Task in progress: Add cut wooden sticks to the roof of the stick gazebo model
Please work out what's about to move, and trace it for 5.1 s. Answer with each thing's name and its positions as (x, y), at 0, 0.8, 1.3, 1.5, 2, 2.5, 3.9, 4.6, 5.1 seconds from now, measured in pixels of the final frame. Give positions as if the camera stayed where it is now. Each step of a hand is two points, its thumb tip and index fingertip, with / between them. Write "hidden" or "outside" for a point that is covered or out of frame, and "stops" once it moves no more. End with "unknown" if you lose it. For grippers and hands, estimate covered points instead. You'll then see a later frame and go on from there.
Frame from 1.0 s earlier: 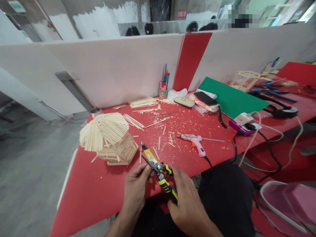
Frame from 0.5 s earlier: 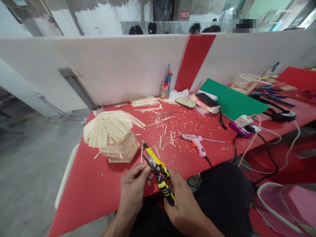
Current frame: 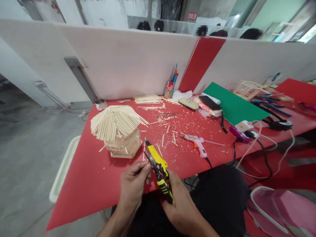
yellow and black snips: (161, 176) (170, 168) (157, 170) (156, 170) (157, 172) (156, 172) (164, 170) (175, 159) (178, 159)
short wooden stick: (150, 165) (148, 158) (147, 159) (147, 160) (149, 160) (149, 160) (150, 156) (148, 155) (141, 160)
left hand: (153, 164)/(152, 164) (151, 160)/(150, 158) (151, 161)/(149, 159) (152, 160)/(149, 158) (151, 161)/(151, 159) (149, 160)/(150, 157) (153, 158)/(151, 156) (152, 158)/(148, 156) (146, 163)/(141, 159)
right hand: (169, 200)/(163, 169) (176, 189)/(170, 163) (169, 194)/(165, 166) (168, 192)/(166, 164) (165, 195)/(160, 168) (167, 196)/(164, 165) (170, 191)/(164, 163) (182, 173)/(183, 156) (143, 157)/(140, 159)

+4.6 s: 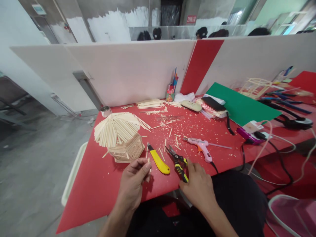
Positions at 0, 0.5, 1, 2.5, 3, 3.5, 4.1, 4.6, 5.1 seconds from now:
yellow and black snips: (178, 164) (181, 164) (181, 164) (184, 165) (169, 174) (168, 177) (167, 182) stops
short wooden stick: (149, 161) (142, 166) (120, 157) (152, 160) (158, 161) (159, 164) (159, 168) stops
left hand: (152, 163)/(148, 162) (146, 169)/(142, 165) (121, 162)/(125, 163) (154, 163)/(156, 167) (160, 162)/(162, 168) (161, 164)/(163, 175) (163, 171)/(164, 174) (161, 170)/(160, 174) (161, 169)/(160, 175)
right hand: (186, 178)/(186, 160) (143, 163)/(140, 165) (125, 152)/(122, 154) (193, 181)/(188, 160) (179, 199)/(173, 167) (177, 200)/(170, 169) (175, 201)/(167, 175) (174, 205)/(165, 185) (172, 201)/(165, 185)

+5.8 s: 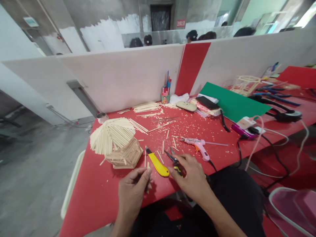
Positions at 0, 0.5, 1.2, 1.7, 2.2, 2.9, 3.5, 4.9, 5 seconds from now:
yellow utility knife: (157, 164) hidden hidden hidden hidden hidden hidden (164, 161) (174, 169)
short wooden stick: (149, 166) (128, 158) (112, 155) (111, 151) (111, 151) (110, 151) (110, 155) (146, 170) (148, 169)
left hand: (152, 170)/(151, 172) (131, 169)/(131, 163) (113, 158)/(115, 161) (111, 156)/(111, 160) (111, 155)/(112, 161) (110, 155)/(110, 161) (112, 158)/(113, 164) (149, 172)/(149, 173) (151, 171)/(151, 171)
right hand: (170, 167)/(171, 157) (131, 155)/(130, 162) (122, 163)/(109, 154) (119, 163)/(109, 150) (119, 162)/(110, 148) (120, 163)/(109, 150) (121, 167)/(109, 154) (167, 168)/(164, 156) (175, 175)/(170, 162)

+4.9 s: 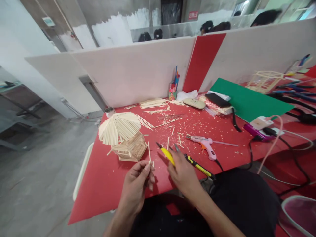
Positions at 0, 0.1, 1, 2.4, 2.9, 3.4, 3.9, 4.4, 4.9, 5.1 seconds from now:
yellow utility knife: (168, 155) (178, 164) (173, 174) (171, 181) (168, 180) (175, 168) (157, 160) (168, 171) stops
short wooden stick: (150, 162) (151, 161) (153, 168) (149, 175) (148, 173) (149, 178) (126, 159) (119, 155) (116, 143) (116, 142)
left hand: (153, 164)/(152, 165) (155, 164)/(154, 164) (159, 170)/(156, 172) (152, 177)/(151, 182) (150, 174)/(151, 179) (150, 181)/(151, 187) (130, 164)/(130, 167) (121, 158)/(124, 157) (115, 148)/(120, 151) (115, 146)/(120, 151)
right hand: (171, 163)/(169, 152) (178, 170)/(174, 157) (176, 180)/(170, 166) (176, 185)/(169, 171) (173, 188)/(166, 173) (190, 168)/(188, 156) (161, 164)/(158, 156) (121, 150)/(120, 156) (126, 152)/(115, 144) (126, 151)/(115, 141)

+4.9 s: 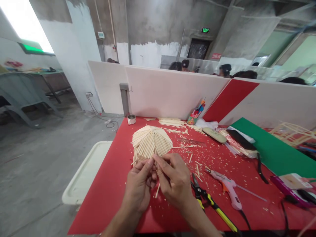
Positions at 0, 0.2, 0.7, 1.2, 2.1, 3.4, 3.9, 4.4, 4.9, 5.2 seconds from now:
pink hot glue gun: (228, 185) (228, 185) (228, 185) (228, 185) (228, 185) (228, 185) (228, 185) (227, 182) (207, 135) (180, 145)
short wooden stick: (153, 155) (154, 153) (154, 153) (152, 155) (149, 155) (147, 155) (148, 154) (152, 152) (151, 155) (147, 163)
left hand: (155, 160)/(154, 164) (156, 158)/(153, 163) (152, 157)/(151, 162) (153, 161)/(149, 165) (149, 157)/(147, 164) (146, 159)/(145, 164) (148, 157)/(147, 164) (153, 158)/(150, 158) (151, 160)/(149, 163) (148, 165)/(147, 169)
right hand: (161, 167)/(153, 155) (160, 166)/(153, 152) (161, 164)/(154, 150) (157, 170)/(152, 152) (155, 170)/(151, 152) (153, 169)/(149, 151) (153, 170)/(148, 151) (231, 193)/(235, 193) (204, 158)/(201, 152) (191, 158)/(187, 152)

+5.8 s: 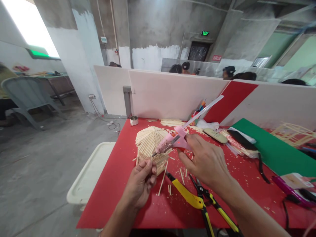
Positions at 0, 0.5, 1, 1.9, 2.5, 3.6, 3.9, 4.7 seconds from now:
pink hot glue gun: (175, 140) (177, 140) (178, 140) (176, 140) (181, 140) (183, 146) stops
left hand: (154, 161)/(153, 167) (155, 161)/(154, 167) (156, 162)/(155, 167) (153, 162)/(152, 166) (154, 157)/(152, 162) (155, 156)/(151, 162) (153, 155)/(149, 161) (151, 156)/(147, 160)
right hand: (182, 148)/(183, 140) (183, 148)/(184, 141) (185, 148)/(185, 141) (182, 147)/(183, 139) (186, 147)/(187, 139) (184, 153)/(188, 148) (182, 154)/(186, 149) (180, 154)/(186, 150)

